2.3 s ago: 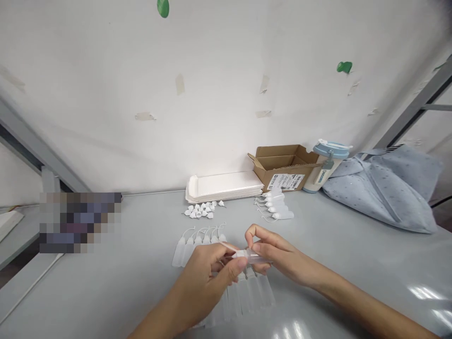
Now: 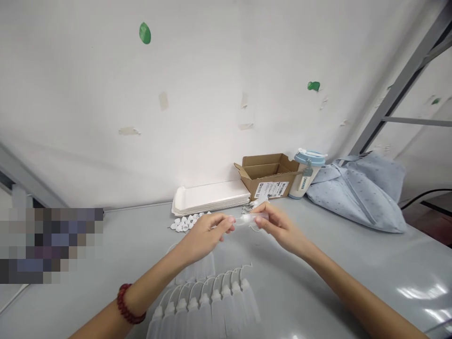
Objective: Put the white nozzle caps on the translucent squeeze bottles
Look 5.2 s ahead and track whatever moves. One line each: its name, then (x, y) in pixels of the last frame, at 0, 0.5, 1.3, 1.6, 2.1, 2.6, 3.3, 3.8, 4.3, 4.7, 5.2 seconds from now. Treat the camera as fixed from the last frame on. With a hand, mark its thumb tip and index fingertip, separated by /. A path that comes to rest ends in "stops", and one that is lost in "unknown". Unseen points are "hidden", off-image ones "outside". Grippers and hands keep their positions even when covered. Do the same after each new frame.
translucent squeeze bottle: (254, 219) (262, 220) (269, 207) (269, 209) (265, 207) (260, 206) stops
white nozzle cap: (237, 222) (251, 221) (257, 209) (257, 210) (255, 209) stops
translucent squeeze bottle: (209, 258) (209, 258) (209, 258) (209, 258) (209, 258) (212, 259) (213, 260) (220, 262) (222, 268) (218, 265) (221, 258)
white nozzle cap: hidden hidden hidden hidden (190, 238) (186, 246) (198, 253) (205, 262) (207, 266) (201, 265) (205, 263)
left hand: (235, 216)/(236, 230) (251, 217)/(248, 234) (208, 212)/(210, 221) (207, 212)/(210, 222) (191, 240)/(189, 240) (184, 249)/(184, 250) (200, 254)/(203, 255) (202, 267)/(206, 266) (205, 272)/(212, 272) (206, 264)/(210, 270) (206, 261)/(211, 272)
right hand: (255, 216)/(252, 218) (255, 214)/(255, 223) (266, 210)/(265, 210) (265, 212)/(265, 209) (249, 220)/(247, 219) (212, 261)/(211, 264) (224, 275)/(209, 282) (224, 265)/(213, 285) (221, 259)/(223, 271) (215, 280)/(219, 260) (222, 259)/(220, 258)

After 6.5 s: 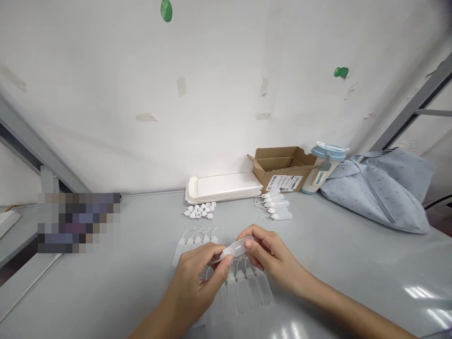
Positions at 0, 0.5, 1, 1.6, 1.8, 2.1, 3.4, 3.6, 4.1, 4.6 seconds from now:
translucent squeeze bottle: (239, 248) (240, 253) (244, 257) (269, 215) (282, 200) (283, 201) hidden hidden hidden hidden
white nozzle cap: (227, 252) (228, 258) (230, 261) (256, 215) (270, 203) (272, 202) hidden hidden hidden hidden
translucent squeeze bottle: (215, 240) (215, 240) (215, 240) (215, 240) (215, 240) (215, 240) (215, 240) (215, 240) (217, 251) (241, 231)
white nozzle cap: hidden hidden hidden hidden hidden hidden (194, 224) (190, 223) (191, 224) (210, 234)
left hand: (231, 257)/(228, 273) (231, 261)/(227, 276) (232, 266)/(228, 283) (216, 232)/(219, 242) (208, 217)/(214, 219) (208, 218)/(216, 221) (194, 229)/(195, 222) (191, 227)/(190, 222) (192, 227)/(192, 222) (213, 233)/(215, 233)
right hand: (244, 239)/(240, 250) (242, 242)/(248, 262) (242, 259)/(240, 270) (265, 216)/(261, 219) (284, 201)/(280, 200) (286, 206)/(283, 203) (287, 212)/(287, 212) (271, 212)/(274, 214) (223, 251)/(216, 256) (239, 240)/(232, 239)

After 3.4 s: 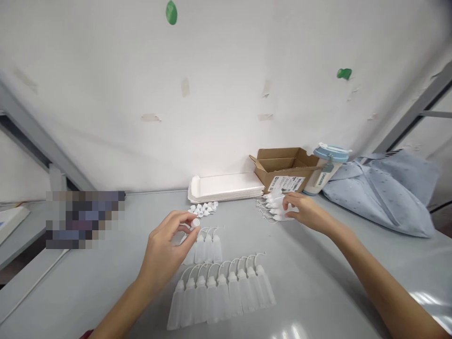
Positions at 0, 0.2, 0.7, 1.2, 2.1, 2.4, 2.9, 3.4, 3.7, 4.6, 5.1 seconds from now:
translucent squeeze bottle: (217, 249) (217, 249) (218, 249) (242, 230) (254, 237) (251, 242) (247, 244) (244, 238) (246, 237) (245, 241) (289, 201)
white nozzle cap: (196, 222) (191, 221) (190, 223) (211, 232) (239, 232) (236, 239) (233, 242) (230, 241) (231, 241) (233, 247) (275, 201)
left hand: (196, 228)/(196, 221) (193, 225)/(192, 221) (194, 225)/(194, 221) (214, 232)/(216, 232) (241, 234)/(241, 232) (237, 238)/(239, 246) (238, 243)/(240, 255) (235, 236)/(231, 264) (236, 239)/(234, 263) (235, 248)/(231, 267) (202, 218)/(205, 225)
right hand: (287, 212)/(287, 212) (272, 212)/(275, 214) (224, 249)/(217, 254) (240, 239)/(233, 238) (252, 230)/(253, 238) (248, 234)/(250, 242) (246, 237)/(248, 243) (247, 241)/(241, 237) (248, 235)/(242, 236) (245, 233)/(242, 247) (286, 203)/(286, 200)

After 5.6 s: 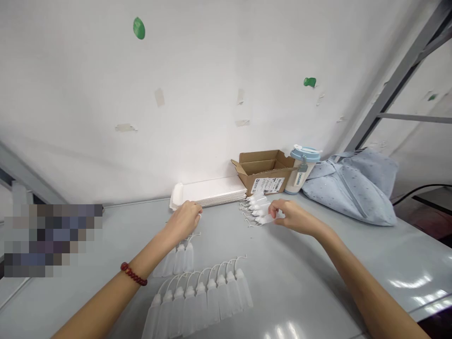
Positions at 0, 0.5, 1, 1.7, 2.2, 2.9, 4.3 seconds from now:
translucent squeeze bottle: (189, 258) (189, 258) (189, 258) (189, 258) (189, 258) (211, 236) (214, 253)
white nozzle cap: hidden hidden (168, 225) (166, 226) (169, 227) (176, 235) (198, 252)
left hand: (198, 214)/(202, 216) (198, 217)/(203, 219) (166, 233)/(167, 228) (165, 231)/(166, 225) (165, 231)/(168, 226) (175, 238)/(179, 234) (199, 253)/(203, 254)
right hand: (276, 220)/(275, 219) (274, 227)/(273, 221) (269, 221)/(266, 225) (268, 222)/(263, 225) (218, 248)/(206, 250) (208, 244)/(205, 241) (213, 250)/(214, 260)

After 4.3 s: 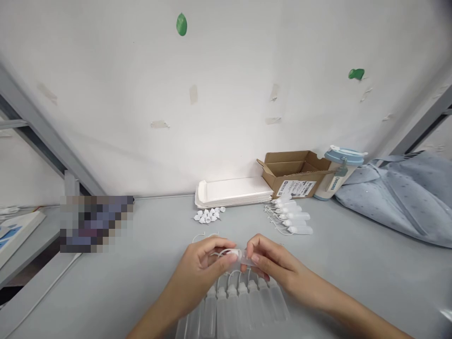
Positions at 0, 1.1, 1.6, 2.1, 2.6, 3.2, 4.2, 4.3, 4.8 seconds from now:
translucent squeeze bottle: (250, 257) (254, 260) (255, 263) (256, 266) (306, 216) (306, 220) hidden hidden hidden
white nozzle cap: (234, 254) (240, 260) (242, 264) (242, 267) (292, 216) (292, 223) hidden hidden hidden
left hand: (235, 255)/(238, 256) (242, 257)/(236, 285) (245, 264)/(243, 285) (245, 272)/(244, 295) (219, 237)/(218, 235) (214, 232)/(213, 232) (212, 220)/(212, 227) (213, 221)/(212, 227) (202, 226)/(198, 228)
right hand: (252, 254)/(251, 265) (251, 268)/(244, 260) (254, 270)/(244, 268) (257, 267)/(246, 273) (303, 219)/(299, 216) (304, 230)/(303, 223) (307, 230)/(300, 220) (305, 230)/(299, 220) (272, 235)/(268, 229)

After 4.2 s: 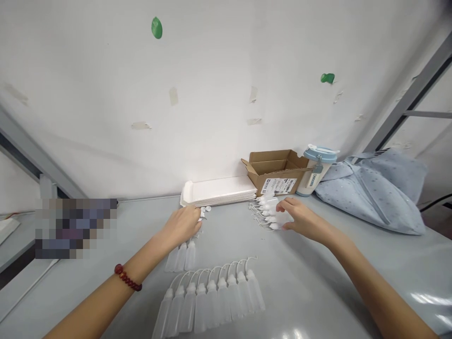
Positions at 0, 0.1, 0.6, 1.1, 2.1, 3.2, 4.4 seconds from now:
translucent squeeze bottle: (191, 256) (191, 256) (191, 256) (184, 255) (207, 253) (218, 259) (219, 257)
white nozzle cap: hidden hidden (179, 226) (173, 223) (206, 243) (212, 261) (214, 259)
left hand: (196, 219)/(196, 225) (196, 219)/(196, 226) (182, 225)/(180, 227) (176, 222)/(174, 225) (208, 240)/(210, 250) (216, 257)/(216, 272) (215, 254)/(216, 283)
right hand: (285, 224)/(280, 215) (284, 224)/(278, 215) (249, 230)/(247, 225) (196, 261)/(191, 265) (225, 268)/(218, 278) (232, 249)/(231, 257) (227, 245)/(228, 254)

